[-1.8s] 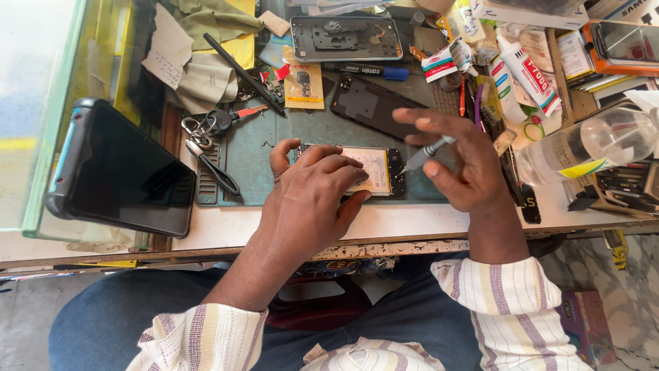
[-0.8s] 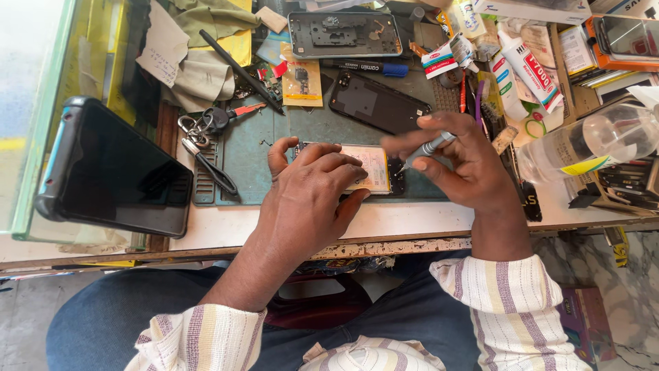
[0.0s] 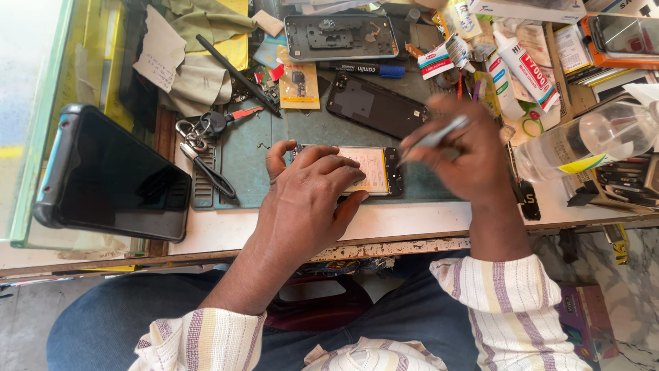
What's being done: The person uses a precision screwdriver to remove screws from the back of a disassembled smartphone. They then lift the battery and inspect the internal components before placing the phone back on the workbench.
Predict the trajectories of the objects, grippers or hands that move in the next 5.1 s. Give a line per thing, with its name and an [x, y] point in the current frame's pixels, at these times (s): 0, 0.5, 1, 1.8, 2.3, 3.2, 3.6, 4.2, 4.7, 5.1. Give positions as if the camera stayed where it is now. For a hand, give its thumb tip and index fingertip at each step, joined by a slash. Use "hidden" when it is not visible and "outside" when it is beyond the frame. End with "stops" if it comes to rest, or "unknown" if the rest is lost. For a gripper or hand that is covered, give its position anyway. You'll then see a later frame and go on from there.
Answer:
grey precision screwdriver: [432, 139] [444, 106] [436, 121] [410, 160] [411, 160] [425, 153] [420, 155] [423, 158] stops
disassembled smartphone with exposed battery: [358, 170] [338, 177] [336, 178] [346, 171] [346, 171] [348, 166] stops
left hand: [357, 196]/[358, 178] [338, 203]/[338, 183] [338, 203]/[337, 185] [348, 190]/[348, 185] [344, 186]/[346, 181] [346, 194]/[347, 172] [348, 192]/[348, 170] [348, 197]/[347, 174] [349, 194]/[347, 174] [347, 191]/[348, 172]
right hand: [414, 147]/[439, 101] [419, 108]/[445, 97] [419, 116]/[448, 106] [402, 175]/[427, 146] [396, 176]/[429, 151] [398, 164]/[413, 124] [390, 169]/[404, 133] [415, 175]/[413, 139] [397, 175]/[409, 126] [403, 178]/[407, 129]

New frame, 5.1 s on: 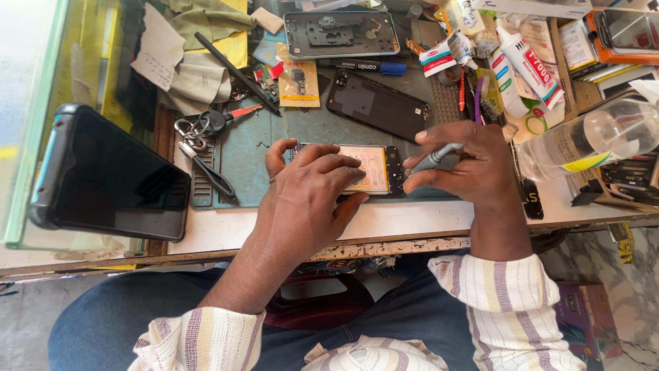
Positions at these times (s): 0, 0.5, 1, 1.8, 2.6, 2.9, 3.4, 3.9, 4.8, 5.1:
grey precision screwdriver: [432, 160] [428, 163] [427, 159] [430, 160] [454, 105] [430, 113] [439, 114] stops
disassembled smartphone with exposed battery: [358, 169] [357, 169] [356, 170] [354, 173] [349, 181] [327, 206] [330, 170] [332, 140] [374, 139] [371, 133]
left hand: [357, 197]/[357, 178] [355, 198]/[356, 178] [353, 199]/[354, 179] [353, 201]/[352, 183] [347, 212]/[346, 192] [330, 238]/[327, 215] [339, 237]/[340, 179] [334, 196]/[328, 144] [374, 185]/[371, 134] [373, 177]/[368, 127]
right hand: [413, 185]/[418, 136] [420, 182]/[418, 138] [416, 180]/[415, 131] [414, 187]/[415, 144] [437, 112]/[458, 73] [422, 134]/[434, 100] [144, 266]/[126, 159] [171, 214]/[131, 182] [236, 203]/[199, 169] [242, 186]/[209, 154]

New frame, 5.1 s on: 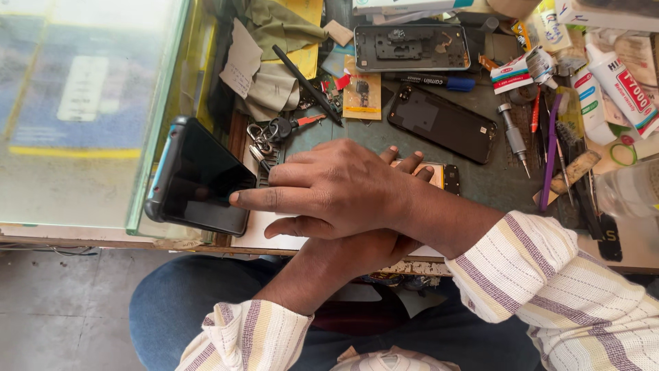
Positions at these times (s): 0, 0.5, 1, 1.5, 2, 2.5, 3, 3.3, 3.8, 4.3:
disassembled smartphone with exposed battery: [432, 176] [429, 175] [426, 174] [424, 176] [415, 182] [409, 187] stops
right hand: [269, 235]/[233, 200] [267, 232]/[232, 194] [266, 218]/[233, 182] [262, 222]/[215, 162] [254, 249]/[218, 227] [250, 260]/[218, 236] [250, 250]/[223, 215] [243, 229]/[206, 183] [243, 231]/[210, 196] [238, 233]/[198, 196]

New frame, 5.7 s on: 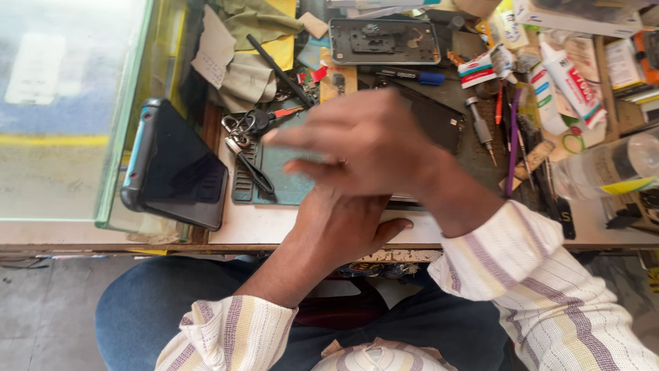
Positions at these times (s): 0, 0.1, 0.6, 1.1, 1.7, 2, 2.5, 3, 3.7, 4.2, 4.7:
disassembled smartphone with exposed battery: [404, 190] [403, 193] [422, 193] [489, 162] [532, 158] [547, 148] [556, 150] [550, 150] [541, 158] [532, 159] [508, 148]
left hand: [404, 228]/[398, 173] [397, 233]/[392, 175] [428, 229]/[424, 179] [491, 166]/[487, 136] [541, 171]/[528, 152] [535, 178]/[548, 144] [567, 192]/[558, 126] [557, 197]/[551, 129] [548, 184]/[541, 152] [534, 165]/[533, 142] [485, 175]/[476, 98]
right hand: [287, 169]/[268, 138] [321, 145]/[311, 114] [458, 168]/[457, 143] [545, 115]/[548, 107] [593, 94]/[594, 89] [583, 125]/[587, 103] [421, 230]/[401, 186] [425, 220]/[407, 177] [629, 109]/[643, 79] [562, 153]/[568, 115] [528, 179]/[545, 117]

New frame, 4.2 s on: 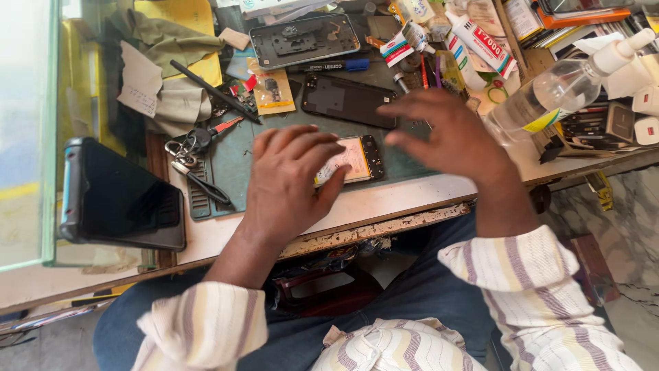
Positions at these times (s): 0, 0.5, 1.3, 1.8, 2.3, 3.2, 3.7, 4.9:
disassembled smartphone with exposed battery: [342, 162] [334, 153] [361, 151] [375, 142] [383, 147] [369, 123] [374, 129] [373, 138]
left hand: [345, 167]/[338, 147] [321, 180]/[289, 118] [325, 154]/[307, 92] [338, 151]/[334, 135] [349, 148]/[343, 133] [367, 143]/[324, 94] [376, 145]/[332, 94] [365, 152]/[334, 101]
right hand: [387, 144]/[381, 111] [364, 173]/[359, 118] [397, 150]/[396, 118] [416, 151]/[426, 126] [421, 148]/[427, 123] [406, 149]/[376, 123] [402, 155]/[383, 124] [388, 168]/[378, 127]

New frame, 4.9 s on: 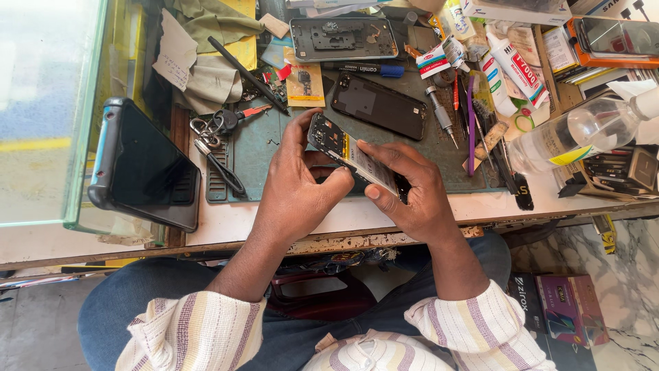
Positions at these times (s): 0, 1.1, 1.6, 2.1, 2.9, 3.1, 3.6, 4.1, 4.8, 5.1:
disassembled smartphone with exposed battery: [354, 157] [355, 159] [357, 159] [380, 138] [376, 146] [375, 148] [372, 149] [373, 151] [395, 140] [397, 141]
left hand: [343, 171]/[319, 110] [342, 174]/[318, 109] [345, 175]/[320, 110] [391, 162]/[336, 87] [381, 162]/[340, 97] [381, 161]/[340, 99] [372, 167]/[338, 99] [372, 163]/[339, 102] [390, 169]/[348, 91] [394, 174]/[346, 90]
right hand: [365, 192]/[362, 146] [363, 194]/[362, 145] [366, 196]/[364, 147] [427, 167]/[394, 140] [400, 188]/[383, 140] [397, 191]/[381, 140] [394, 192]/[380, 144] [390, 194]/[379, 142] [440, 166]/[401, 156] [442, 162]/[405, 150]

